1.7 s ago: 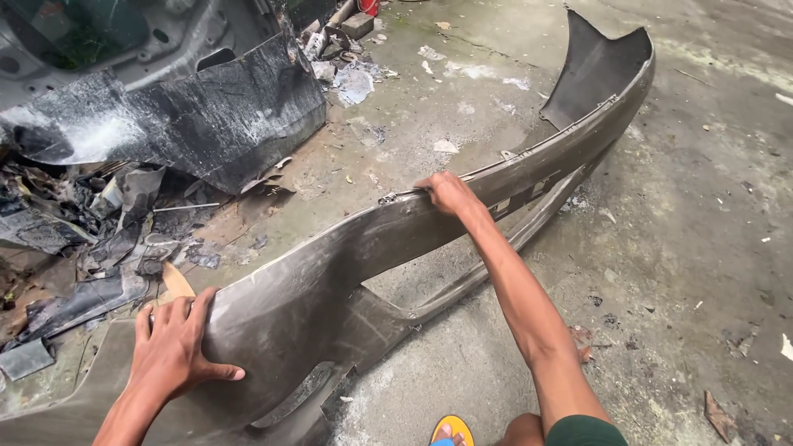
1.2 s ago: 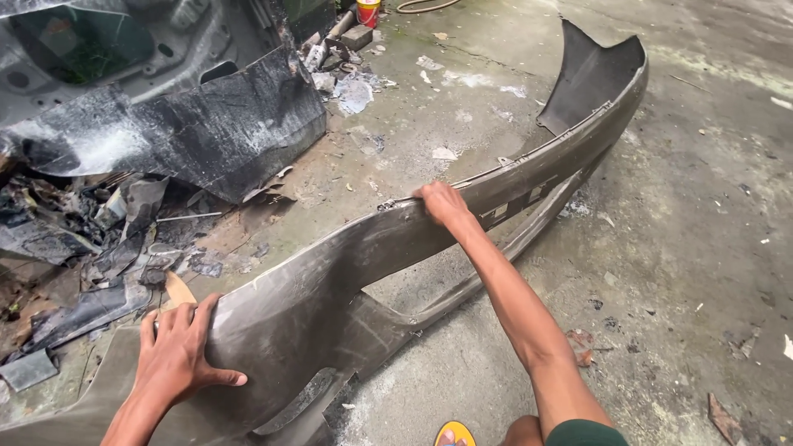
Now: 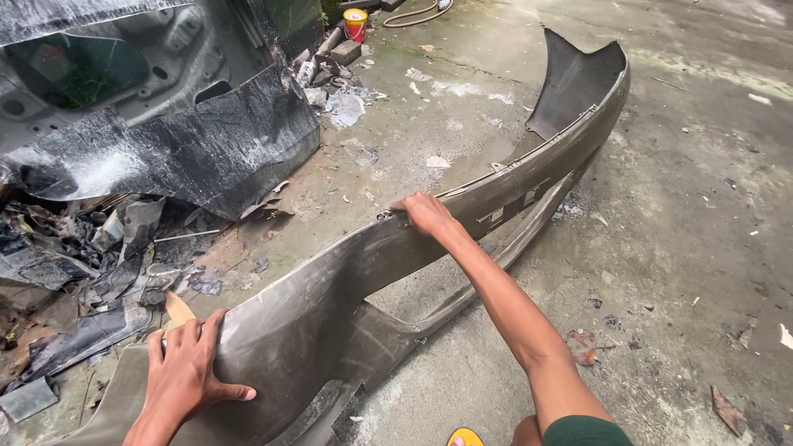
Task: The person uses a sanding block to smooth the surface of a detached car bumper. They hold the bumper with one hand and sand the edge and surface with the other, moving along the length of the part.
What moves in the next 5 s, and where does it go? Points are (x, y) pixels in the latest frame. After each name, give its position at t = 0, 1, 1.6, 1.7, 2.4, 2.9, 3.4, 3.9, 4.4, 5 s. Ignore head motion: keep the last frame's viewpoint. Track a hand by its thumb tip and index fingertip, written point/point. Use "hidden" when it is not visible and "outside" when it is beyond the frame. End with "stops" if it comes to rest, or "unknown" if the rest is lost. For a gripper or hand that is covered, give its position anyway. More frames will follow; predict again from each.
small gray sanding block: (399, 208) hidden (423, 200) (435, 197) (411, 206) (435, 143) (425, 192) (422, 199) (436, 190) (443, 189)
right hand: (411, 208)/(389, 203) (450, 196)/(440, 202) (432, 210)/(422, 212) (447, 210)/(439, 206) (425, 218)/(407, 212) (451, 170)/(427, 143) (445, 224)/(422, 198) (453, 237)/(419, 205) (455, 220)/(432, 196) (454, 220)/(437, 200)

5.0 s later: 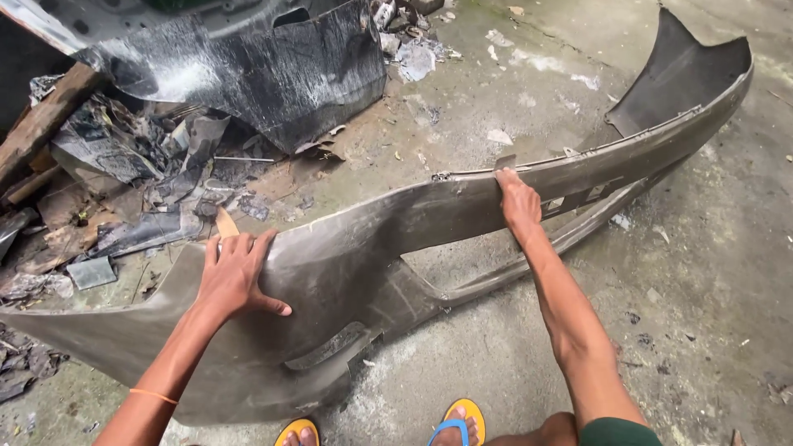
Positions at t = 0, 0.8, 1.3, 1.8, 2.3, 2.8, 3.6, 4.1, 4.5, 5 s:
small gray sanding block: (504, 164) (466, 169) (466, 169) (465, 169) (463, 169) (463, 170) (461, 169) (463, 171) (483, 171) (478, 170)
left hand: (289, 318)/(273, 233) (289, 318)/(275, 233) (288, 316)/(274, 231) (287, 316)/(274, 231) (287, 317)/(271, 233) (291, 316)/(271, 230) (288, 251)/(269, 231) (287, 305)/(279, 207) (296, 322)/(301, 228) (293, 314)/(291, 230)
right hand: (507, 198)/(494, 174) (474, 196)/(461, 186) (473, 191)/(460, 181) (470, 196)/(458, 180) (473, 200)/(459, 180) (475, 201)/(458, 180) (468, 195)/(455, 180) (473, 196)/(459, 180) (492, 191)/(483, 184) (490, 191)/(468, 172)

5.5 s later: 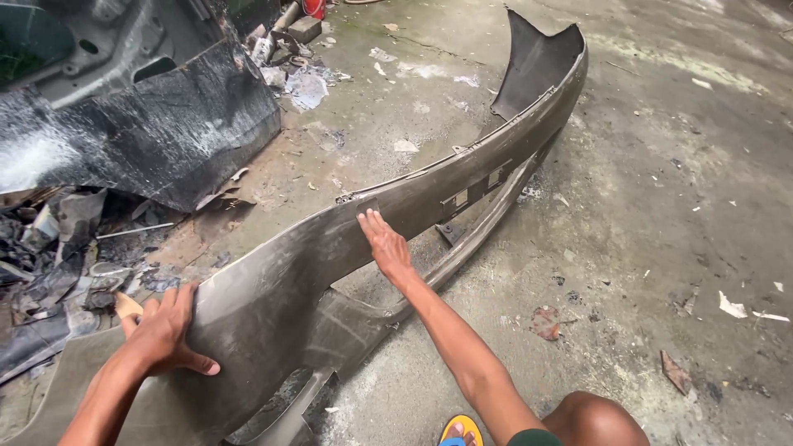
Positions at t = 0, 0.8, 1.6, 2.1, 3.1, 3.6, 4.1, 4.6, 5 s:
small gray sanding block: (367, 207) (390, 206) (371, 205) (362, 209) (401, 181) (406, 183) (395, 184) stops
left hand: (220, 377)/(198, 286) (282, 322)/(270, 239) (271, 320)/(263, 245) (273, 325)/(266, 247) (273, 321)/(265, 238) (285, 335)/(266, 253) (289, 336)/(259, 275) (286, 333)/(259, 270) (285, 344)/(262, 267)
right hand: (399, 247)/(361, 215) (397, 236)/(384, 214) (384, 231)/(363, 213) (372, 231)/(357, 214) (412, 209)/(397, 192) (408, 190)/(405, 190) (426, 209)/(389, 191) (423, 213)/(385, 192) (420, 208)/(388, 188)

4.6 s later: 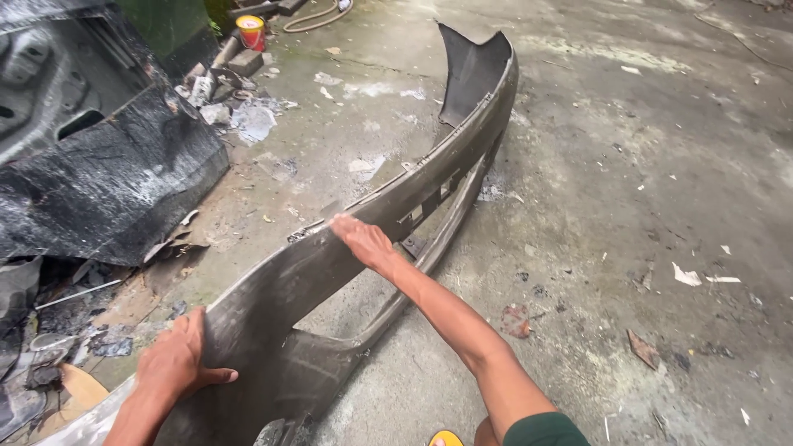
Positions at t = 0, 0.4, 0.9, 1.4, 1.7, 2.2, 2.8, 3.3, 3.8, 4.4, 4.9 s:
small gray sanding block: (333, 213) (332, 209) (334, 215) (336, 211) (340, 209) (332, 215) (332, 220) (326, 208) (326, 214) (330, 221) (353, 212)
left hand: (237, 380)/(201, 319) (237, 392)/(203, 316) (241, 392)/(201, 309) (238, 364)/(206, 310) (238, 366)/(204, 309) (252, 369)/(205, 308) (242, 363)/(200, 307) (248, 372)/(200, 303) (248, 375)/(206, 302) (253, 384)/(203, 320) (252, 391)/(209, 348)
right hand: (369, 233)/(327, 218) (364, 229)/(329, 214) (357, 223)/(339, 227) (348, 226)/(337, 228) (355, 227)/(345, 227) (352, 237)/(333, 227) (349, 242)/(330, 232) (374, 231)/(323, 216) (339, 216)/(338, 227) (358, 225)/(325, 220) (365, 217)/(359, 231)

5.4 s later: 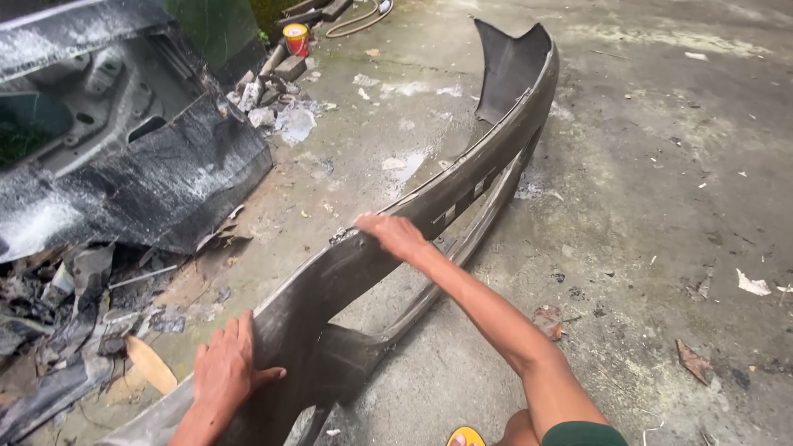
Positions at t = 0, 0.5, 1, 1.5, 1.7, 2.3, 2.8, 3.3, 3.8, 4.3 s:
gray car bumper: (368, 258) (362, 253) (364, 258) (364, 260) (364, 261) (367, 261) (365, 258) (344, 261) (348, 257) (351, 252)
small gray sanding block: (361, 218) (375, 206) (353, 220) (367, 215) (375, 211) (377, 212) (373, 211) stops
left hand: (284, 375)/(245, 321) (282, 370)/(245, 311) (284, 371)/(246, 314) (284, 370)/(243, 309) (283, 371)/(243, 311) (286, 373)/(245, 311) (286, 370)/(251, 318) (285, 359)/(254, 300) (284, 367)/(252, 303) (284, 354)/(248, 300)
right hand: (360, 226)/(350, 223) (387, 211)/(385, 223) (389, 238)/(348, 222) (380, 223)/(364, 226) (394, 215)/(385, 227) (395, 213)/(388, 229) (390, 219)/(385, 225) (390, 224)/(370, 216) (382, 214)/(369, 217) (390, 222)/(372, 218)

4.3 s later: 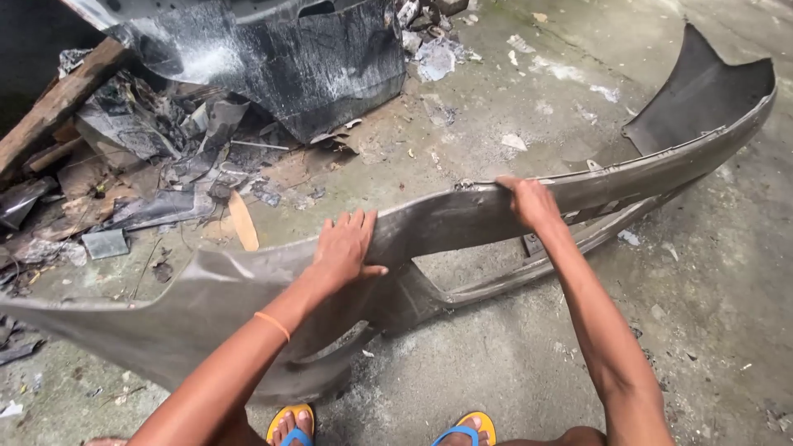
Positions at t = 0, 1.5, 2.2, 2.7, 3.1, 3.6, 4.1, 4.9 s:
small gray sanding block: (503, 181) (131, 192) (462, 139) (576, 167) (509, 183) (519, 182) (526, 177) (529, 177)
left hand: (382, 275)/(372, 213) (375, 260)/(377, 203) (368, 259)/(366, 198) (368, 268)/(368, 205) (370, 277)/(371, 207) stops
right hand: (518, 203)/(500, 191) (165, 231)/(126, 216) (466, 158)/(453, 146) (572, 168)/(555, 187) (532, 204)/(503, 181) (527, 197)/(518, 179) (543, 218)/(519, 182) (538, 199)/(528, 202)

